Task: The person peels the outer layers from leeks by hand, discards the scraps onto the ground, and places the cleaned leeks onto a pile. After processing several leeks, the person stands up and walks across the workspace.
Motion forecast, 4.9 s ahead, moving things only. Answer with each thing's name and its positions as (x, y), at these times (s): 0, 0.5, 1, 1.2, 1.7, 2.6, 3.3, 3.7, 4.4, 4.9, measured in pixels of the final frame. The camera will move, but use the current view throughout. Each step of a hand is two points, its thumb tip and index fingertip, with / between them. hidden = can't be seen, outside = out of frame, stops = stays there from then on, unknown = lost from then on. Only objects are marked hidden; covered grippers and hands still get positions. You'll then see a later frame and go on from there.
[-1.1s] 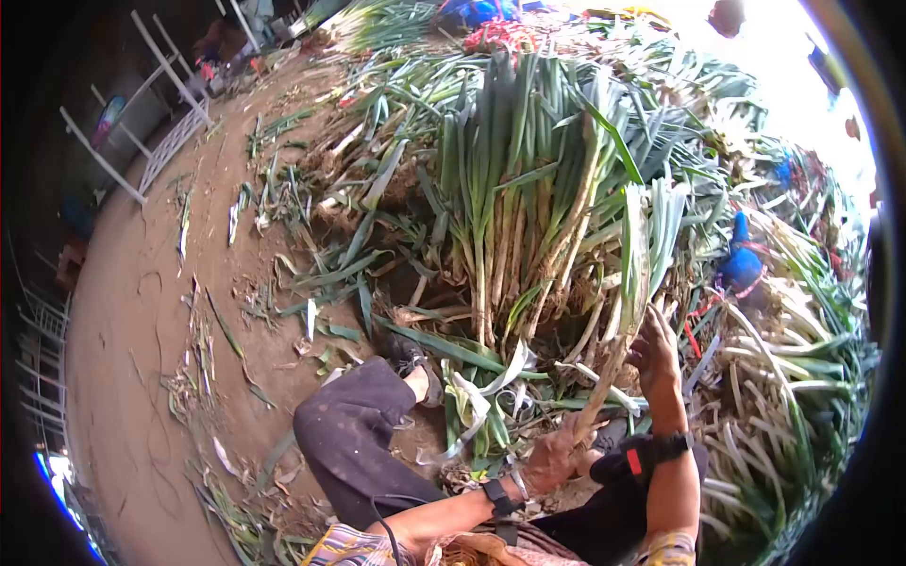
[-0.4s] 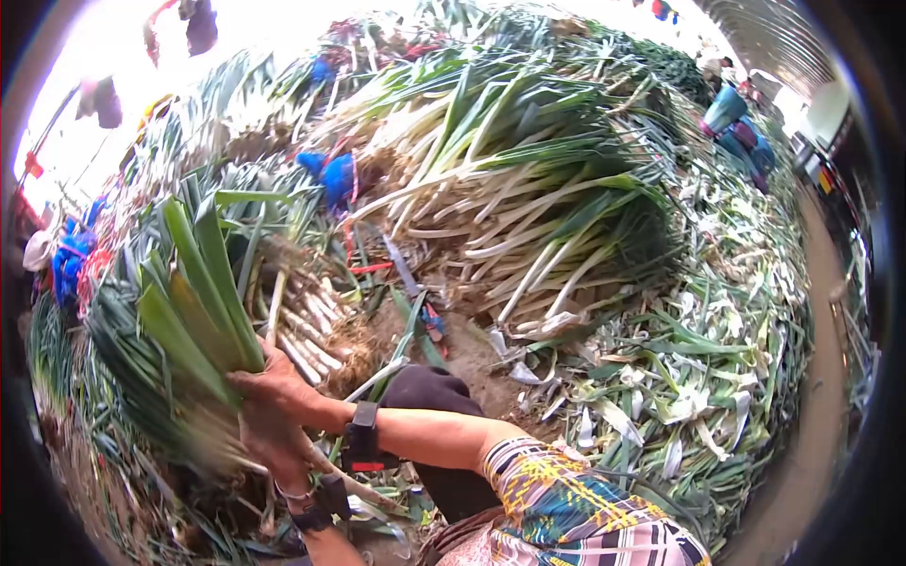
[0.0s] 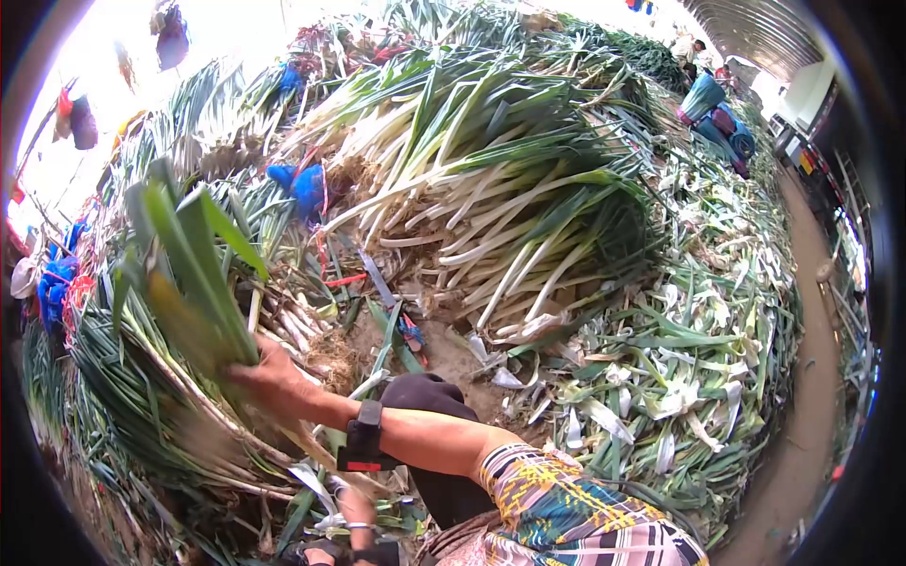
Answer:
long leek with green leaves: (243, 371) (227, 378) (241, 420) (242, 439) (286, 380) (272, 393) (292, 394) (304, 369) (329, 379) (343, 356)
outer leek leaf strip: hidden hidden (179, 422) (196, 435) (218, 529) (269, 524) outside (301, 559) hidden hidden
left hand: (362, 492)/(359, 496) (260, 413)/(224, 401) (237, 431)/(251, 423) (237, 452)/(241, 434) outside (278, 533)/(261, 532) outside/(214, 550) outside (369, 536)/(361, 522) (346, 519)/(344, 506)
right hand: (226, 370)/(217, 344) (212, 401)/(228, 335) (205, 412)/(203, 392) (208, 431)/(205, 415) (248, 305)/(258, 282) (226, 345)/(240, 312) (254, 304)/(257, 312) (289, 285)/(289, 289) (303, 428)/(307, 422) (287, 371)/(304, 358)

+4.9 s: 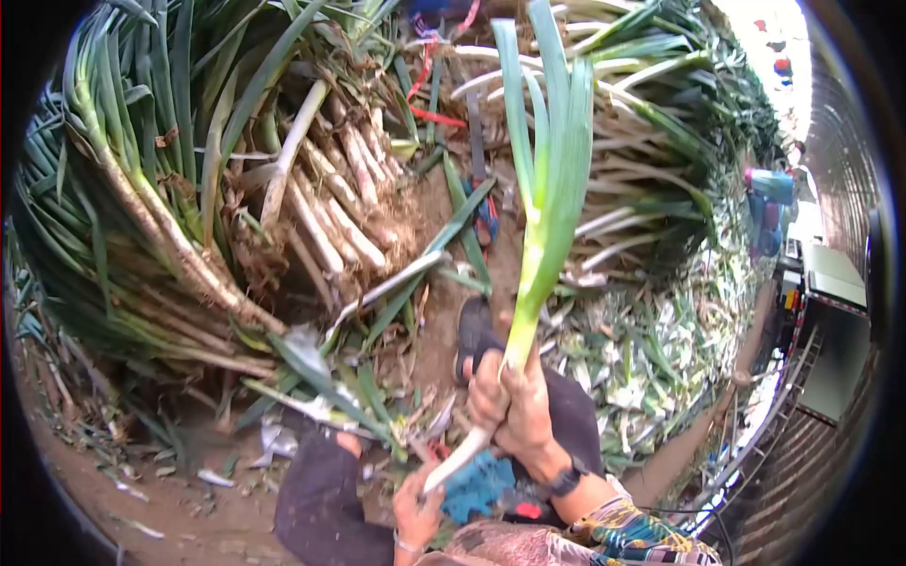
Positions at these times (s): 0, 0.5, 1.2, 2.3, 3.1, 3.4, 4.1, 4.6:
long leek with green leaves: (527, 311) (816, 261) hidden hidden hidden hidden hidden hidden
left hand: (441, 485)/(433, 467) (756, 539)/(777, 520) unknown
right hand: (513, 364)/(505, 319) (853, 305)/(833, 303) (826, 408)/(822, 415) (714, 440)/(714, 445) (793, 357)/(789, 362) (793, 338)/(790, 342) (800, 283)/(798, 284) (796, 253)/(793, 256)

